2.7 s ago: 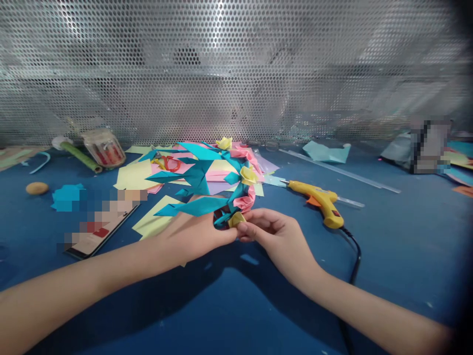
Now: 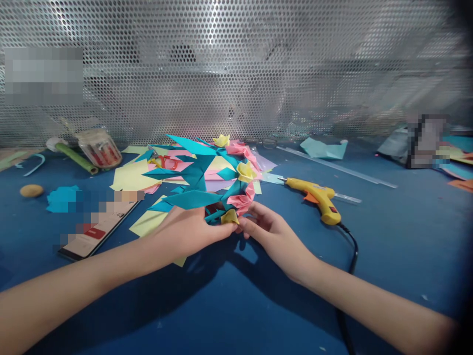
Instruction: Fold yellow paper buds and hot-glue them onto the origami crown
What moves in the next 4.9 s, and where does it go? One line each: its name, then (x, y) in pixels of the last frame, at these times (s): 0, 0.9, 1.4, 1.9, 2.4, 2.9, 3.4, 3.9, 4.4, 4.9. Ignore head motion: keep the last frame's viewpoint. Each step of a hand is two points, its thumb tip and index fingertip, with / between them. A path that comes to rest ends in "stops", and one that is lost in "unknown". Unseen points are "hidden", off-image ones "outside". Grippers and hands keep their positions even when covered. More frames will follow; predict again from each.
teal origami crown with pink and yellow flowers: (213, 181) (237, 175) (238, 177) (238, 177) (227, 180) stops
left hand: (232, 221)/(228, 223) (235, 220)/(238, 214) (232, 220)/(234, 217) (233, 219)/(236, 217) (231, 219)/(238, 213) (232, 221)/(237, 215) (234, 220)/(238, 213) (233, 221)/(236, 211) stops
right hand: (234, 216)/(232, 214) (243, 221)/(243, 211) (243, 224)/(244, 213) (243, 226)/(244, 217) (240, 226)/(241, 221) (241, 226)/(243, 224) (240, 225)/(254, 233) stops

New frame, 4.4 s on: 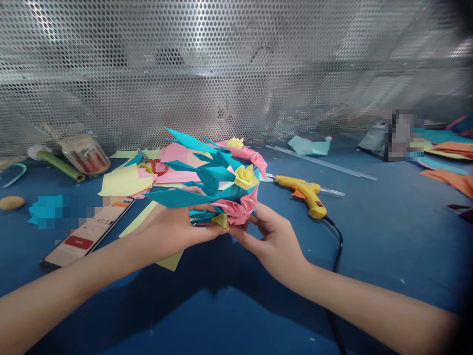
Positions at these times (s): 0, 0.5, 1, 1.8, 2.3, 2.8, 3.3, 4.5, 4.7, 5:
left hand: (223, 222)/(225, 213) (222, 223)/(226, 210) (224, 223)/(225, 208) (223, 223)/(222, 212) (224, 220)/(220, 207) (227, 222)/(221, 212) (226, 223)/(219, 214) (227, 224)/(222, 210) (227, 226)/(223, 211) (230, 230)/(227, 210)
right hand: (231, 227)/(243, 235) (229, 227)/(242, 234) (230, 227)/(242, 233) (229, 228)/(242, 234) (234, 221)/(237, 212) (246, 209)/(251, 207) (250, 204)/(250, 209) (266, 194)/(257, 206) (265, 196)/(261, 201) (256, 203)/(257, 200)

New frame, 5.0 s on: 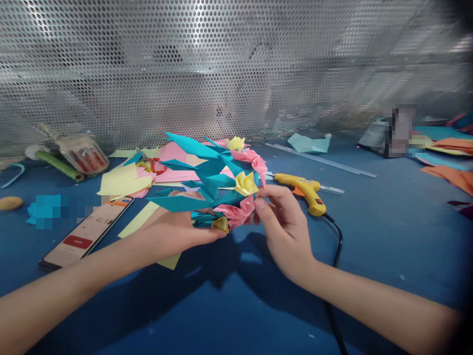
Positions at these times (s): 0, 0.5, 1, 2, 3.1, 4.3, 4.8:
teal origami crown with pink and yellow flowers: (217, 183) (219, 186) (219, 186) (218, 177) (212, 182) (209, 176) (207, 175)
yellow paper square: (169, 260) (169, 260) (169, 260) (169, 260) (169, 260) (169, 260) (166, 237)
left hand: (229, 228)/(226, 208) (228, 232)/(227, 223) (228, 232)/(219, 216) (221, 218)/(220, 196) (199, 203)/(199, 208) (205, 214)/(212, 199) (161, 245)/(183, 201)
right hand: (255, 201)/(256, 197) (253, 207)/(253, 200) (260, 199)/(258, 202) (218, 241)/(228, 207) (240, 210)/(241, 192) (248, 205)/(251, 186) (248, 208)/(249, 188)

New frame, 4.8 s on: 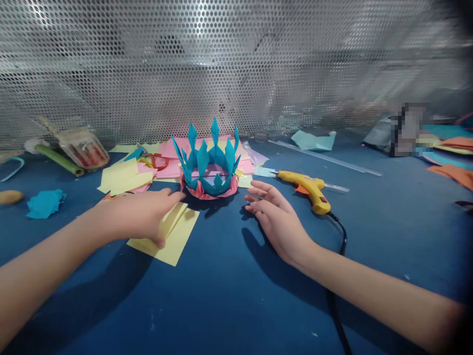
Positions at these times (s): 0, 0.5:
left hand: (162, 241)/(183, 197) (165, 212)/(197, 196)

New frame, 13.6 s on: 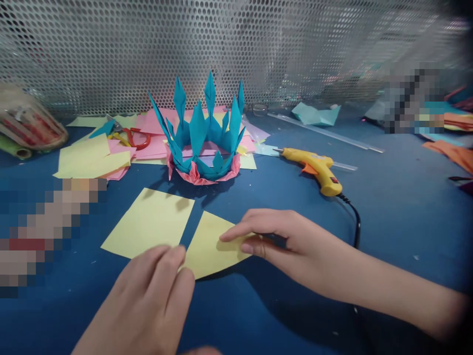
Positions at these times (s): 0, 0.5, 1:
yellow paper square: (213, 247) (214, 244) (204, 252)
left hand: (216, 328)/(190, 280) (187, 226)/(182, 232) (190, 229)/(188, 225)
right hand: (242, 238)/(220, 244) (237, 233)/(235, 217) (224, 245)/(224, 230)

